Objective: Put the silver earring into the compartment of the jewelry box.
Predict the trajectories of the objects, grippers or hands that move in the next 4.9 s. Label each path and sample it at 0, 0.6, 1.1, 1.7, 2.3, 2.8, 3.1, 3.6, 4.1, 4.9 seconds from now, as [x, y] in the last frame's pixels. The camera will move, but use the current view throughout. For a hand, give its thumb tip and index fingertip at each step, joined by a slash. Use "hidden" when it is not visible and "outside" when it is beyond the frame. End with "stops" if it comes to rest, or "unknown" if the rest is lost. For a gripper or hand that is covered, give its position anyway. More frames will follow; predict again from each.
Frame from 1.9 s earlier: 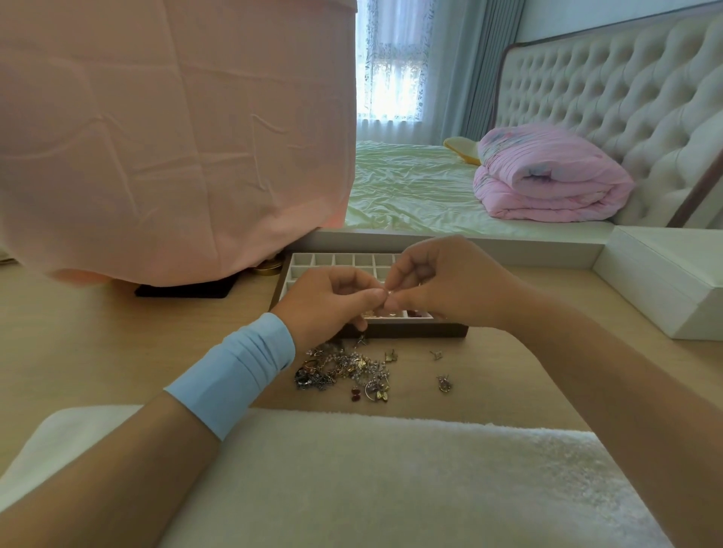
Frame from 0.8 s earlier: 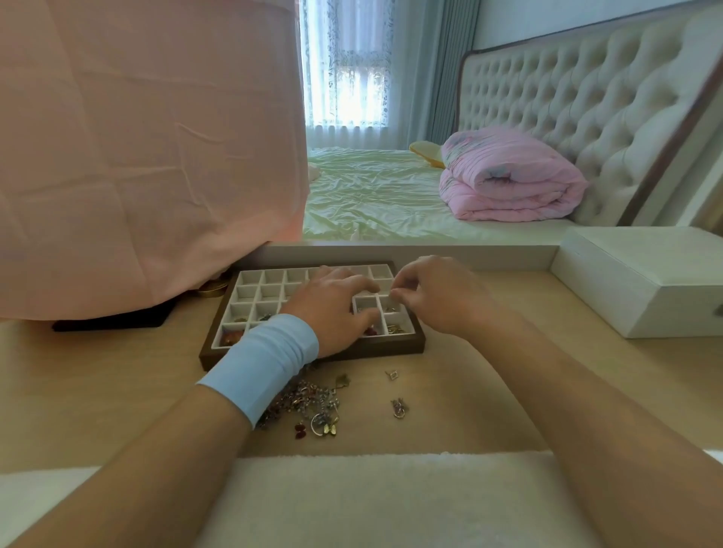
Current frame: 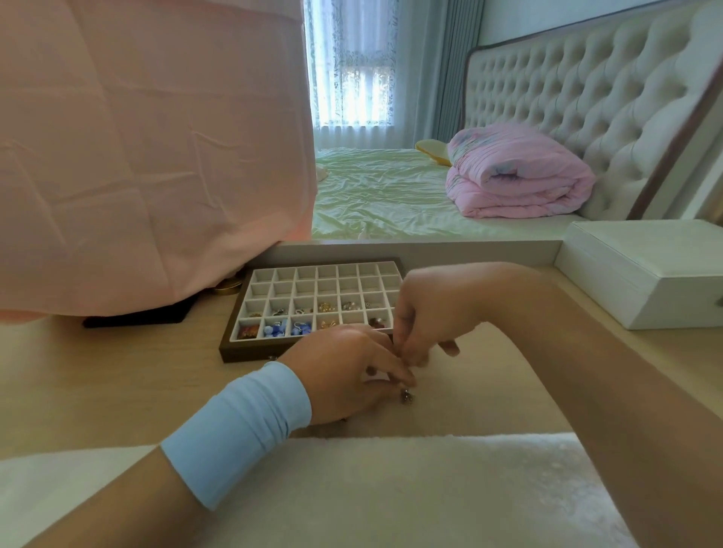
silver drop earring: [406, 395] [394, 394] [378, 339] [359, 273] hidden hidden hidden hidden hidden hidden
small silver earring: hidden hidden hidden [367, 386] [367, 386] [367, 386] [358, 372] [343, 348] [312, 297] [249, 276]
left hand: [403, 382]/[421, 379] [387, 375]/[392, 369] [378, 374]/[380, 367] [359, 275]/[357, 273] [374, 304]/[379, 288] [378, 330]/[381, 325] [347, 362]/[352, 362] [338, 346]/[346, 336] [309, 300]/[314, 297] [227, 278]/[241, 274]
right hand: [405, 358]/[404, 359] [399, 407]/[407, 389] [400, 394]/[409, 391] [359, 268]/[359, 278] [395, 288]/[391, 294] [382, 288]/[383, 297] [362, 381]/[367, 370] [352, 350]/[358, 353] [309, 308]/[309, 294] [248, 274]/[257, 275]

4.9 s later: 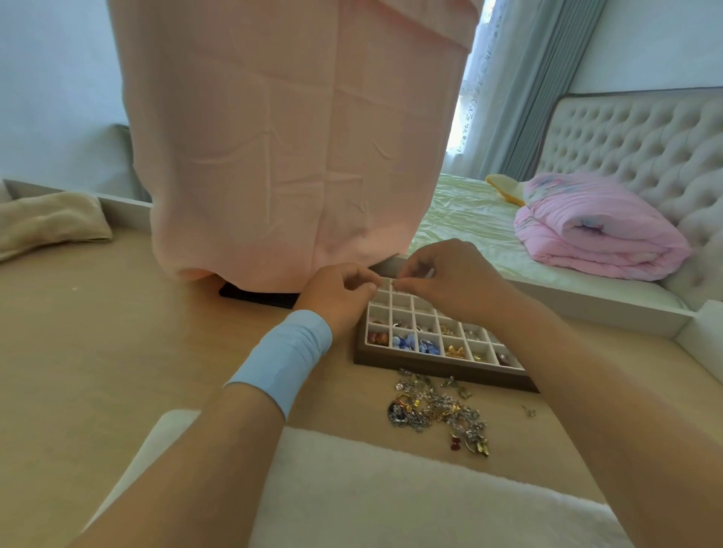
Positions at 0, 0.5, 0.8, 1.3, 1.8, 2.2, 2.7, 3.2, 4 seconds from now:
gold earring: hidden hidden hidden hidden [410, 389] [409, 392] [412, 393] [409, 376] [402, 303]
left hand: [372, 281]/[385, 281] [363, 303]/[374, 292] [364, 303]/[375, 292] [412, 358]/[407, 357] [405, 397]/[409, 389] [412, 381]/[416, 376] [403, 390]/[403, 380] [407, 383]/[414, 373] [394, 317]/[388, 285]
right hand: [393, 282]/[400, 285] [372, 294]/[374, 299] [367, 290]/[376, 287] [421, 398]/[403, 394] [414, 387]/[413, 390] [422, 367]/[426, 377] [420, 392]/[415, 391] [414, 377]/[418, 384] [405, 289]/[403, 294]

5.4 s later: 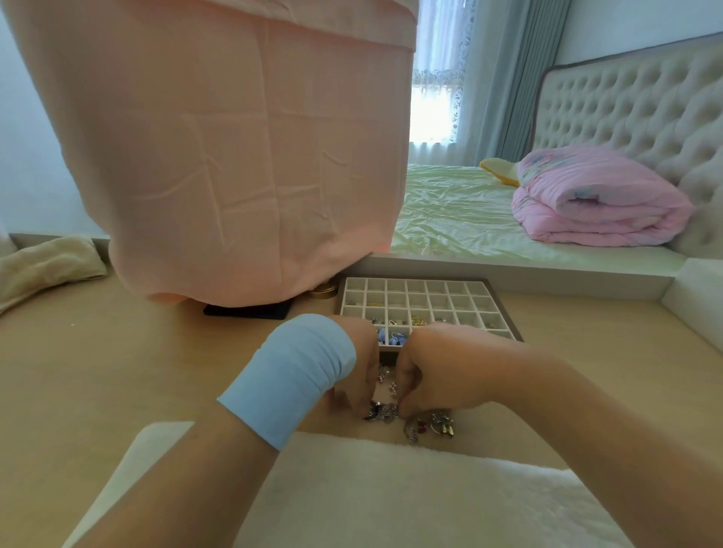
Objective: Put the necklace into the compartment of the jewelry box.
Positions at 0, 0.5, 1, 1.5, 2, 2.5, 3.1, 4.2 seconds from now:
silver necklace with dark pendant: [373, 410] [385, 353] [391, 265] [363, 209] [354, 250] [342, 183] [341, 270] [375, 258]
left hand: [371, 407]/[368, 389] [379, 359]/[381, 355] [385, 254]/[399, 267] [359, 188]/[370, 209] [358, 222]/[361, 248] [337, 166]/[353, 186] [348, 250]/[366, 253] [380, 242]/[391, 239]
right hand: [392, 411]/[397, 404] [379, 371]/[389, 373] [397, 282]/[413, 320] [399, 337]/[380, 304] [418, 302]/[415, 323] [406, 300]/[372, 295] [409, 270]/[407, 303] [408, 194]/[407, 209]

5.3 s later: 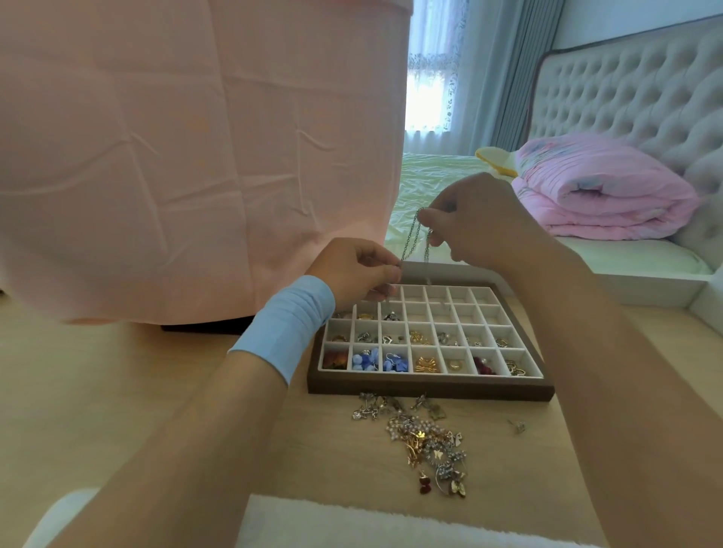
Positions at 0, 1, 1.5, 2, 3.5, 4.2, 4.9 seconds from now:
silver necklace with dark pendant: [403, 258] [390, 294] [394, 275] [391, 315] stops
small silver earring: hidden hidden hidden hidden hidden [269, 349] [394, 304]
left hand: [395, 275]/[399, 267] [380, 294]/[391, 276] [401, 285]/[408, 272] [382, 302]/[390, 294] [253, 331]/[269, 300] [256, 364]/[269, 338] [389, 312]/[395, 299]
right hand: [421, 209]/[431, 236] [398, 251]/[399, 263] [405, 247]/[403, 256] [396, 298]/[391, 293] [284, 308]/[271, 311] [272, 349]/[268, 347] [395, 302]/[383, 313]

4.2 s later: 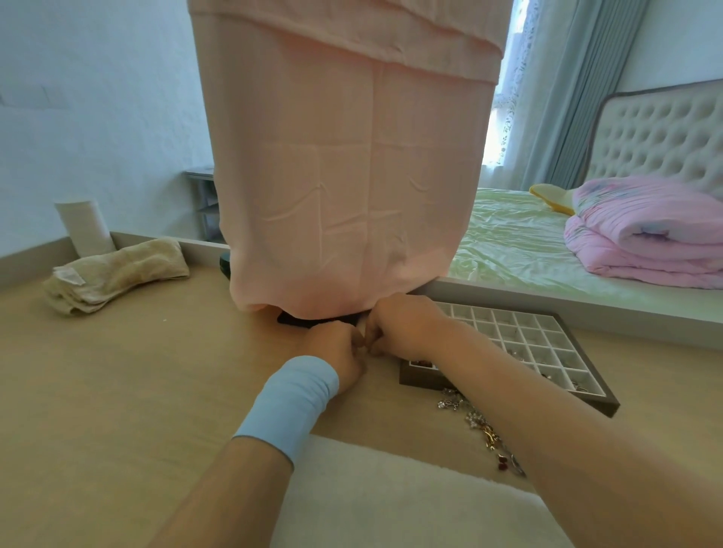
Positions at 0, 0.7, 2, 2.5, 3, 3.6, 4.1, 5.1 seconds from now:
small silver earring: [366, 345] [482, 316] [484, 329] hidden hidden hidden hidden hidden
silver stud earring: [441, 404] [441, 404] [441, 404] [441, 404] [439, 404] [433, 386] [428, 372] [434, 375]
left hand: [355, 355]/[363, 337] [480, 322]/[484, 312] [477, 334]/[473, 315] [479, 318]/[481, 313] [431, 392]/[429, 391] [429, 384]/[428, 369] [426, 378]/[429, 366] [427, 367]/[434, 368]
right hand: [369, 345]/[365, 343] [483, 315]/[470, 323] [484, 318]/[483, 324] [473, 327]/[472, 330] [440, 396]/[430, 393] [417, 367]/[423, 376] [432, 362]/[432, 370] [439, 389]/[427, 378]

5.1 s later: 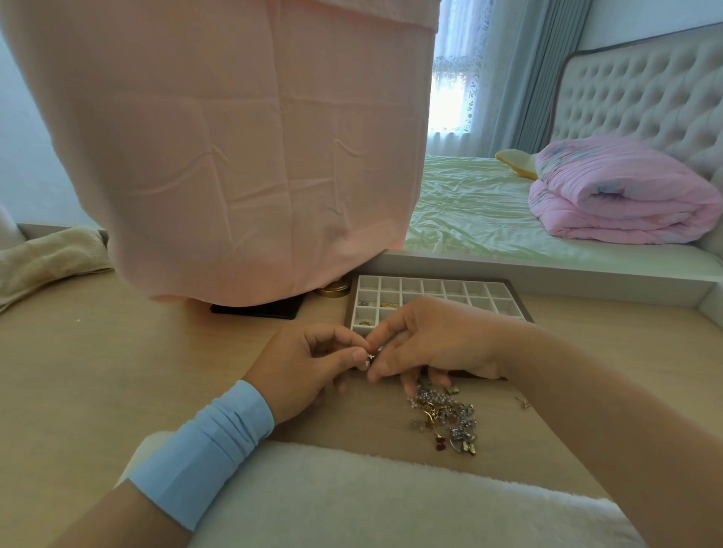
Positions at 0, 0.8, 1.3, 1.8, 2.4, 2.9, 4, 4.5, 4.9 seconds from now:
silver stud earring: [372, 357] [393, 301] [446, 293] hidden hidden hidden hidden hidden hidden
small silver earring: hidden hidden hidden hidden hidden [421, 400] [458, 312] [473, 304] [468, 307]
left hand: [361, 350]/[369, 350] [391, 302]/[397, 296] [419, 290]/[426, 279] [417, 300]/[416, 279] [427, 284]/[432, 276] [422, 401]/[419, 401] [459, 321]/[457, 307] [470, 309]/[472, 296] [463, 306]/[469, 302]
right hand: [373, 373]/[361, 362] [394, 304]/[398, 306] [448, 282]/[446, 286] [436, 292]/[435, 297] [451, 290]/[448, 296] [434, 401]/[420, 398] [455, 316]/[445, 307] [472, 307]/[471, 304] [465, 312]/[465, 309]

